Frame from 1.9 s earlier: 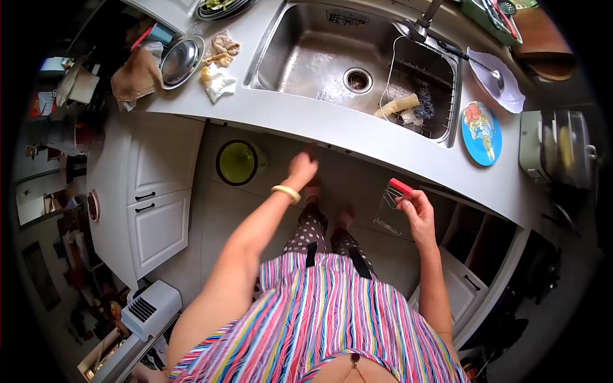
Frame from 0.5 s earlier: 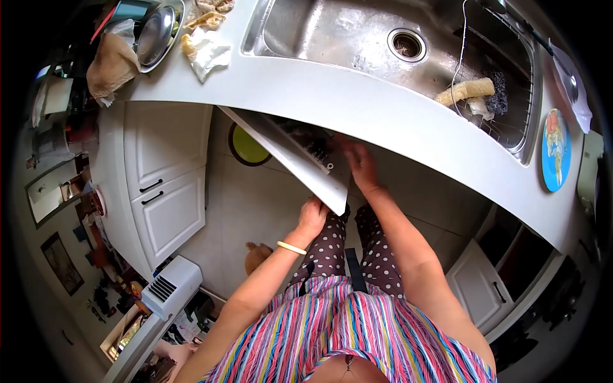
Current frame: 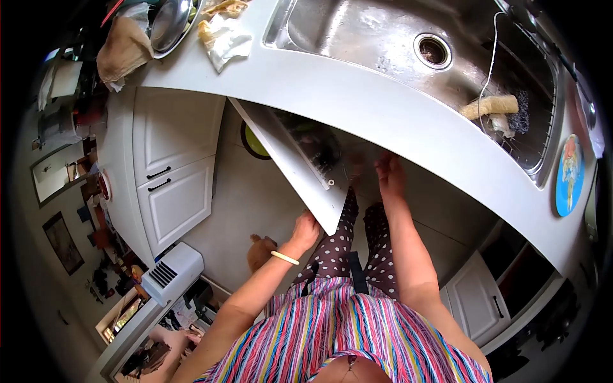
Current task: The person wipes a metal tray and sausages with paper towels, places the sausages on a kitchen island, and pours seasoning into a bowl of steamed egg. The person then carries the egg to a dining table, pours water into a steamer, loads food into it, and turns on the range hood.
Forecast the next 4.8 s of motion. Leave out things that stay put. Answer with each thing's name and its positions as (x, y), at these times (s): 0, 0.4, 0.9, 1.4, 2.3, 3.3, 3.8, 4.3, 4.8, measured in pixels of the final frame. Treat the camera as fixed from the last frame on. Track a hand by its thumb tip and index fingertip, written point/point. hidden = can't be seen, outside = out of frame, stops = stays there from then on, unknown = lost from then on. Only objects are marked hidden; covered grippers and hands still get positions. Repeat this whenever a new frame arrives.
left hand: (320, 218)/(322, 211) (320, 219)/(323, 212) (325, 218)/(328, 211) (392, 160)/(391, 152) (303, 194)/(301, 193) (263, 158)/(267, 157) (340, 132)/(343, 131) unknown
right hand: (394, 156)/(390, 149) (372, 157)/(367, 152) (361, 159)/(357, 155) (439, 248)/(434, 248) unknown

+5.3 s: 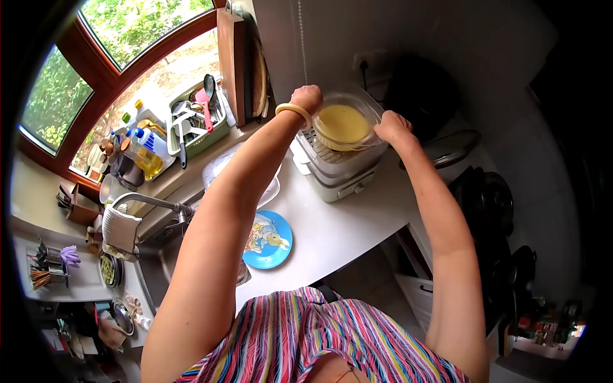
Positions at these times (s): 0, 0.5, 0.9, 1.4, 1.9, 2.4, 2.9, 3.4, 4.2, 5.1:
round clear glass lid: (345, 119) (344, 118) (347, 84) (260, 251) (262, 243) stops
glass bowl of steamed egg: (342, 125) (342, 125) (342, 125) (342, 125) (342, 125) (342, 125) (345, 125) (346, 114) (255, 245) (260, 240)
left hand: (315, 100)/(313, 100) (312, 101)/(310, 97) (303, 64)/(299, 62) (223, 262)/(222, 261) (235, 260)/(233, 259) (215, 206)/(213, 196) (322, 92)/(316, 85) (321, 89)/(309, 84) (225, 254)/(225, 256) (293, 303)/(289, 309)
right hand: (376, 127)/(385, 124) (379, 123)/(382, 121) (385, 100)/(388, 99) (297, 241)/(296, 241) (289, 241)/(287, 240) (394, 164)/(393, 165) (379, 132)/(382, 136) (376, 127)/(380, 125) (278, 224)/(273, 216) (365, 324)/(366, 325)

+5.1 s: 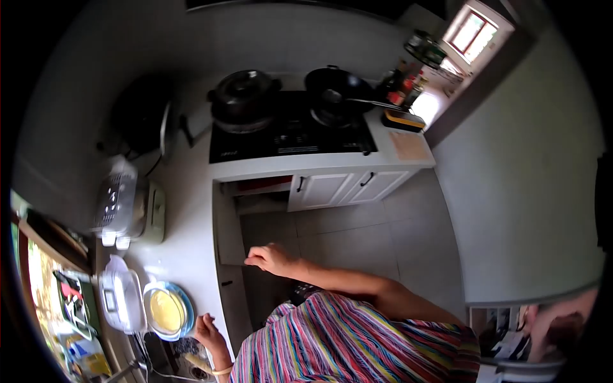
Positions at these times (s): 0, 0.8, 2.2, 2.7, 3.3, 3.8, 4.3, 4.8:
dark soy sauce bottle: (391, 84) (391, 84) (445, 98) (377, 259) (242, 350) (202, 363) (190, 350) (186, 346)
gold bottle cap: hidden (451, 76) (455, 67) (410, 224) (263, 231) (270, 198) (268, 208) (274, 204)
left hand: (205, 314)/(212, 320) (448, 137)/(445, 134) (468, 84)/(461, 83) (408, 224)/(400, 230) (217, 325)/(220, 331) (177, 336)/(180, 343) (175, 324)/(177, 330) (172, 319)/(173, 324)
right hand: (248, 261)/(254, 260) (448, 183)/(449, 180) (494, 88)/(485, 75) (434, 228)/(425, 225) (274, 246)/(259, 238) (270, 208)/(265, 202) (265, 217)/(260, 211) (272, 213)/(267, 207)

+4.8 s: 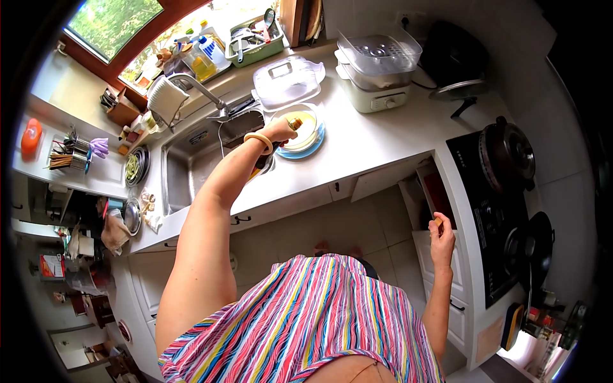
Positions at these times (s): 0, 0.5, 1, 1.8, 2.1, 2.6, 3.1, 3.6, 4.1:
dark soy sauce bottle: (264, 154) (268, 150) (258, 150) (361, 221) (438, 312) (495, 377) (565, 312) (549, 307) (554, 330)
gold bottle cap: (438, 221) (442, 221) (443, 219) (408, 223) (487, 338) outside (580, 298) (563, 301) (565, 329)
left hand: (293, 136)/(287, 138) (299, 132)/(293, 134) (282, 117)/(278, 120) (401, 223)/(400, 218) (468, 322)/(466, 318) outside (577, 307)/(574, 307) (561, 309)/(560, 305) (560, 324)/(564, 312)
right hand: (434, 222)/(437, 215) (439, 221)/(442, 214) (437, 219)/(441, 213) (419, 228)/(411, 208) (481, 343)/(486, 333) outside outside outside (510, 382)/(513, 378)

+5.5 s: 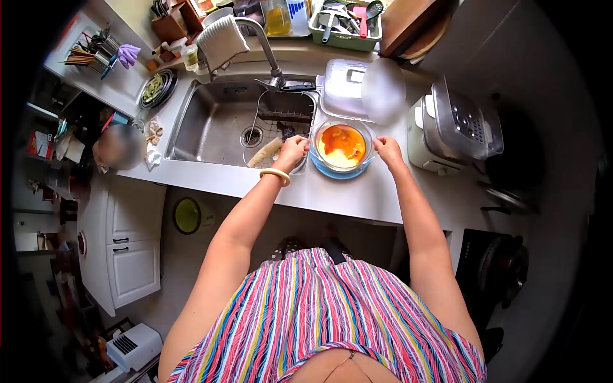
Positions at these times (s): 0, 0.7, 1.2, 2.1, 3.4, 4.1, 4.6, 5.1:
round clear glass lid: (340, 155) hidden hidden (339, 152) (164, 341) (114, 337) (107, 333) (87, 319)
glass bowl of steamed egg: (342, 146) (336, 147) (349, 144) (340, 149) (163, 339) (113, 338) (106, 333) (86, 318)
blue plate with rabbit picture: (339, 165) (339, 165) (339, 165) (338, 160) (173, 336) (121, 335) (114, 332) (92, 318)
left hand: (307, 140)/(309, 145) (307, 135)/(305, 141) (313, 139)/(310, 135) (307, 134)/(315, 147) (158, 359)/(166, 352) (117, 355)/(119, 350) (111, 347)/(112, 343) (86, 327)/(88, 324)
right hand: (373, 140)/(375, 144) (369, 153)/(369, 155) (381, 144)/(383, 145) (378, 134)/(363, 143) (144, 317)/(155, 312) (98, 322)/(107, 323) (94, 322)/(100, 321) (78, 307)/(83, 306)

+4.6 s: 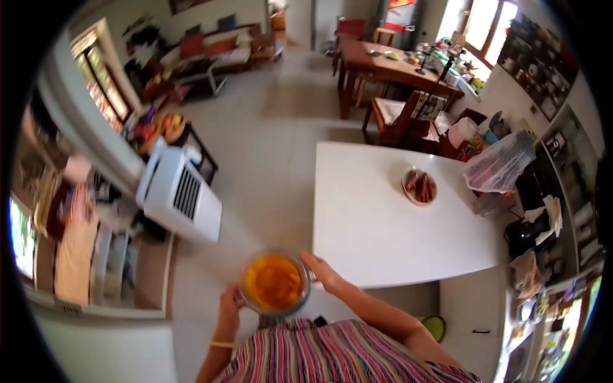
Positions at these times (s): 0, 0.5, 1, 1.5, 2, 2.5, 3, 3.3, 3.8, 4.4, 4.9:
round clear glass lid: (274, 284) (249, 154) (291, 78) (332, 52) (354, 51) (358, 55) (358, 53) (363, 46) (372, 51) stops
glass bowl of steamed egg: (274, 282) (250, 151) (292, 77) (333, 52) (354, 51) (359, 55) (359, 52) (363, 45) (373, 51) stops
blue plate with rabbit picture: (276, 289) (250, 163) (290, 86) (331, 58) (352, 57) (357, 61) (356, 62) (356, 62) (356, 62) (355, 61) (338, 51)
left hand: (230, 285)/(243, 285) (223, 139)/(231, 146) (275, 67)/(279, 73) (323, 43)/(325, 47) (349, 44)/(349, 48) (356, 47)/(356, 49) (356, 46)/(354, 48) (358, 41)/(357, 43) (366, 45)/(365, 46) (355, 49)/(354, 52) (340, 38)/(344, 42)
right hand: (303, 254)/(298, 259) (279, 133)/(277, 145) (312, 68)/(310, 78) (348, 49)/(345, 55) (366, 50)/(363, 52) (370, 57)/(367, 60) (369, 53)/(366, 56) (374, 43)/(371, 46) (384, 49)/(383, 56) (360, 58)/(362, 60) (332, 45)/(333, 48)

